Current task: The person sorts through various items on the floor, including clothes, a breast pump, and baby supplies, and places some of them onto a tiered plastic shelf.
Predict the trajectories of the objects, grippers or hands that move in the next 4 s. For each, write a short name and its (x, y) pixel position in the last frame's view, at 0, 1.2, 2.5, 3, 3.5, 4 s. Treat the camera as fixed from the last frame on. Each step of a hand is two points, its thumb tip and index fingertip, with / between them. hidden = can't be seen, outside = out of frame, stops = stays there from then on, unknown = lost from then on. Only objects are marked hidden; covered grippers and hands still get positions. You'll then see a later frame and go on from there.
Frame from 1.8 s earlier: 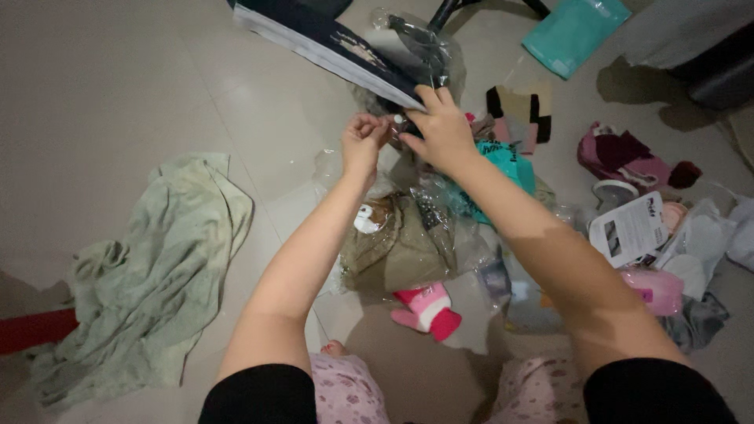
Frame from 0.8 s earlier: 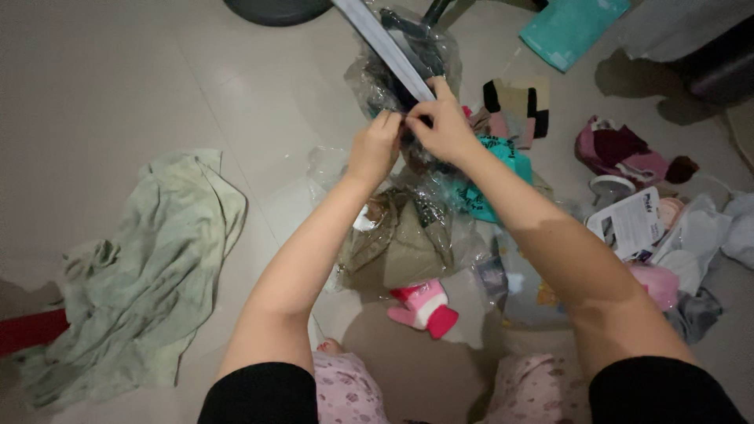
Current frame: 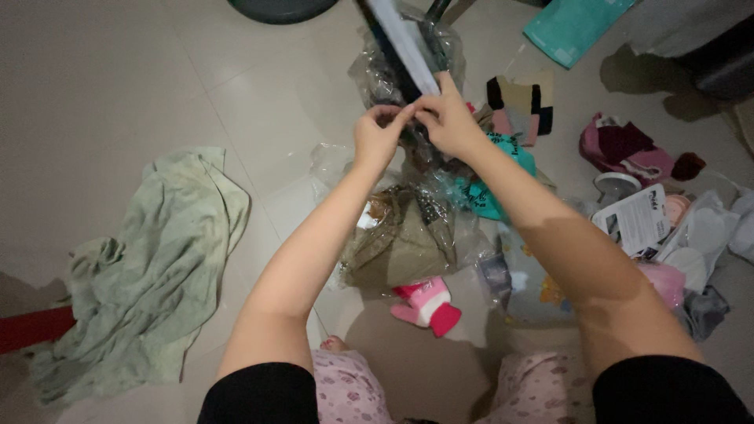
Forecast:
clear plastic bag of dark fabric items: (410, 68) (387, 74) (385, 83) (392, 90) (392, 98) (377, 114)
navy half-round cap with white edge: (401, 45) (411, 54) (415, 53) (431, 51) (438, 62) (470, 52)
left hand: (408, 110)/(401, 115) (384, 111)/(380, 111) (412, 127)/(409, 127) (421, 133)/(415, 133) (384, 140)/(383, 134) (300, 145)/(299, 148)
right hand: (419, 118)/(416, 111) (414, 134)/(418, 120) (419, 117)/(427, 112) (435, 107)/(444, 104) (468, 97)/(453, 50) (497, 106)/(498, 69)

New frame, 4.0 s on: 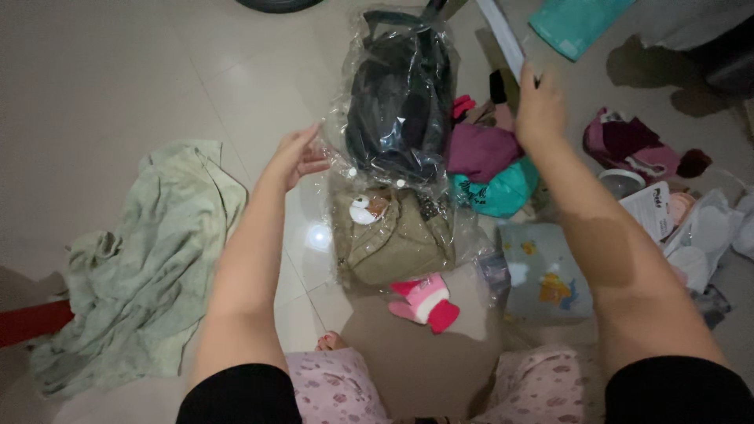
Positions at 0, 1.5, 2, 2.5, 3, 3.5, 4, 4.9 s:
clear plastic bag of dark fabric items: (398, 104) (294, 112) (258, 110) (286, 97) (283, 109) (302, 112) (374, 94) (302, 93)
navy half-round cap with white edge: (501, 45) (455, 62) (467, 57) (455, 139) (453, 86) (427, 150) (379, 131) hidden
teal plastic bag with black lettering: (495, 188) (495, 188) (495, 188) (495, 188) (495, 188) (495, 188) (495, 188) (505, 171)
left hand: (317, 129)/(316, 132) (372, 154)/(368, 130) (327, 134)/(325, 128) (329, 111)/(335, 106) (326, 132)/(328, 101) (360, 176)/(395, 115) (421, 203)/(473, 147) (340, 189)/(340, 164)
right hand: (523, 105)/(529, 65) (488, 125)/(471, 85) (499, 109)/(523, 54) (497, 158)/(504, 137) (506, 119)/(508, 101) (467, 153)/(461, 154) (419, 133)/(422, 124) (479, 177)/(492, 155)

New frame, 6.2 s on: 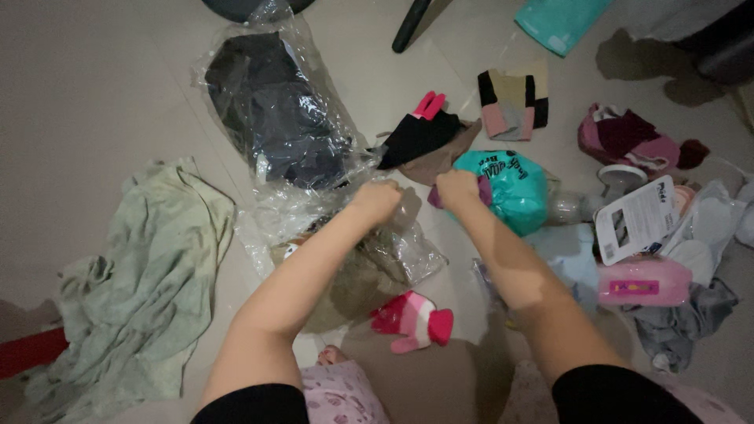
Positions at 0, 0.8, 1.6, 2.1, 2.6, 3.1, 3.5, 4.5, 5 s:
black fabric cap: (416, 138) (416, 138) (440, 150) (430, 139) (358, 116) (359, 128) (382, 139) (402, 133) (411, 152)
light brown fabric cap: (442, 157) (442, 157) hidden hidden (447, 147) (435, 144) (447, 126) (435, 137) (467, 138)
purple fabric cap: (459, 192) (463, 197) (438, 224) stops
pink striped glove: (430, 106) (430, 106) (421, 190) (425, 210) stops
left hand: (391, 207)/(393, 199) (382, 192)/(362, 150) (415, 154)/(415, 138) (410, 119)/(404, 109) (339, 83)/(319, 76) (344, 101)/(350, 89) (389, 106)/(390, 113) (417, 109)/(403, 110) (417, 150)/(416, 143)
right hand: (445, 189)/(446, 188) (448, 178)/(442, 158) (463, 132)/(464, 110) (449, 125)/(455, 107) (464, 135)/(469, 124) (449, 156)/(454, 152) (470, 123)/(476, 102) (457, 101)/(454, 102) (519, 74)/(517, 62)

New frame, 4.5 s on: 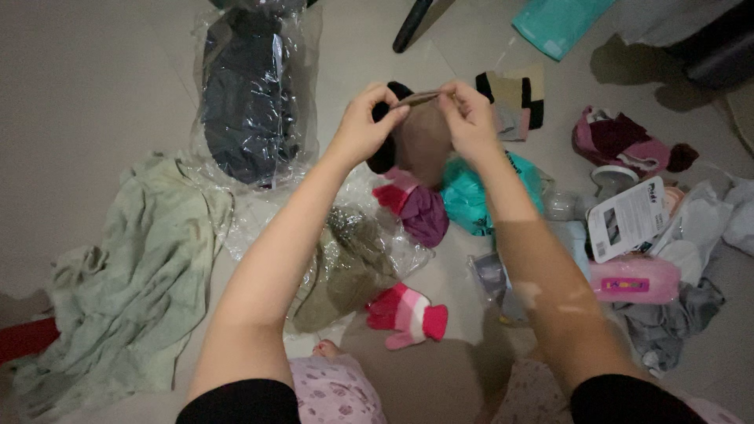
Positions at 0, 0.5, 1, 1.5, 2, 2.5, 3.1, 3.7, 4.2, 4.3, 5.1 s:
black fabric cap: (384, 130) (396, 149) (388, 149) (394, 143) (386, 92) (384, 93) (382, 94) (337, 69) (361, 77) (367, 81) (397, 101)
light brown fabric cap: (422, 135) (454, 135) (407, 134) (435, 131) (407, 141) (375, 127) (375, 167) (358, 125) (375, 139) (379, 135) hidden
purple fabric cap: (424, 214) (424, 214) (424, 214) (424, 214) (424, 214) (424, 210) (412, 142) (401, 120) (410, 149) (428, 132) (432, 133)
left hand: (402, 109)/(390, 110) (406, 150)/(405, 143) (396, 106)/(395, 116) (369, 112)/(381, 93) (406, 114)/(399, 104) (346, 100)/(347, 92) (400, 131)/(394, 123) (361, 102)/(357, 95) (387, 102)/(384, 94) (377, 101)/(376, 91) (408, 122)/(418, 119)
right hand: (442, 99)/(440, 101) (502, 71)/(499, 59) (401, 153)/(410, 124) (447, 107)/(438, 105) (429, 99)/(404, 106) (431, 210)/(437, 203) (413, 132)/(414, 105) (437, 148)/(431, 115) (415, 130)/(401, 117) (449, 98)/(430, 96) (500, 96)/(500, 95)

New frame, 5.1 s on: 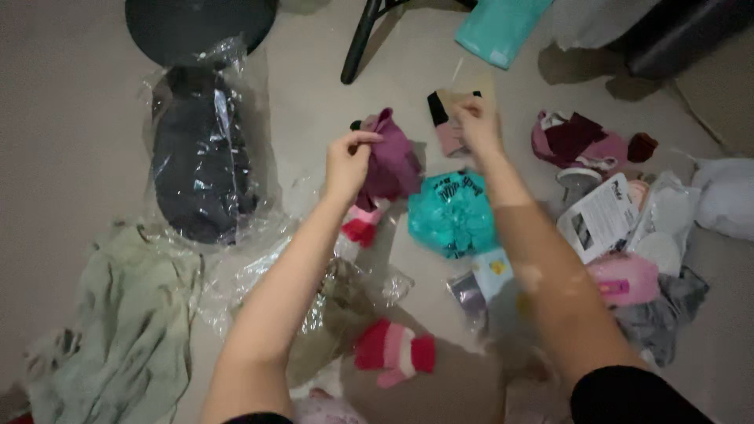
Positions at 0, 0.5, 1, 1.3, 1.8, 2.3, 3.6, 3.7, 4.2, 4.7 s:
black fabric cap: (356, 125) (337, 133) (336, 126) (328, 129) hidden hidden hidden hidden hidden hidden
purple fabric cap: (389, 161) (376, 158) (373, 156) (354, 149) (325, 112) (316, 114) hidden hidden hidden hidden
beige, black and pink knit band: (457, 118) (457, 126) (416, 107) (375, 129) (375, 148) (348, 146) (296, 159) (291, 157) (274, 155) (271, 165)
pink striped glove: (395, 351) (395, 351) (395, 351) (395, 351) (395, 351) (395, 351) (395, 351) (395, 351) (366, 328) (353, 172)
pink striped glove: (362, 224) (362, 224) (362, 224) (362, 224) (362, 224) (362, 224) (364, 184) (358, 169) (336, 174) (336, 174)
left hand: (370, 145)/(379, 141) (354, 148)/(362, 134) (367, 141)/(364, 127) (370, 144)/(355, 127) (338, 140)/(341, 126) (345, 133)/(341, 117) (273, 143)/(284, 130) (270, 136)/(279, 124) (248, 135)/(256, 122) (241, 151)/(246, 136)
right hand: (458, 108)/(458, 106) (473, 138)/(477, 137) (406, 132)/(411, 113) (368, 156)/(381, 118) (388, 152)/(398, 113) (367, 141)/(367, 118) (383, 180)/(383, 165) (381, 174)/(380, 155) (402, 319)/(398, 305) (385, 162)/(385, 134)

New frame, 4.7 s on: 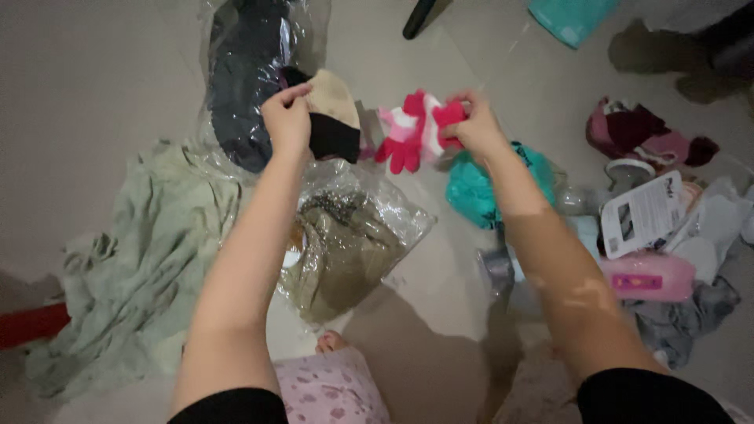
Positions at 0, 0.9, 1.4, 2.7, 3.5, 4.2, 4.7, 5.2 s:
beige, black and pink knit band: (332, 115) (353, 120) (421, 144) (450, 159) hidden hidden hidden hidden
pink striped glove: (426, 125) (419, 131) (496, 59) (566, 103) (729, 148) hidden hidden hidden
pink striped glove: (403, 141) (402, 155) (466, 70) (523, 111) (603, 133) hidden hidden hidden
maroon and pink fabric piece: (634, 132) (634, 132) (634, 132) (556, 136) (620, 176) (582, 170) (602, 176) (612, 172)
white fabric cap with strings: outside outside outside outside outside outside (718, 223) (650, 225)
left hand: (301, 99)/(308, 85) (333, 104)/(338, 90) (447, 100)/(424, 84) (449, 105)/(453, 98) (550, 148)/(538, 145) (521, 149)/(511, 142) (530, 156)/(505, 148) (534, 153)/(510, 146)
right hand: (442, 133)/(447, 104) (429, 135)/(451, 126) (428, 115)/(442, 93) (551, 155)/(559, 150) (547, 199)/(549, 183) (564, 200)/(571, 180) (647, 245)/(669, 234) (620, 251)/(619, 246)

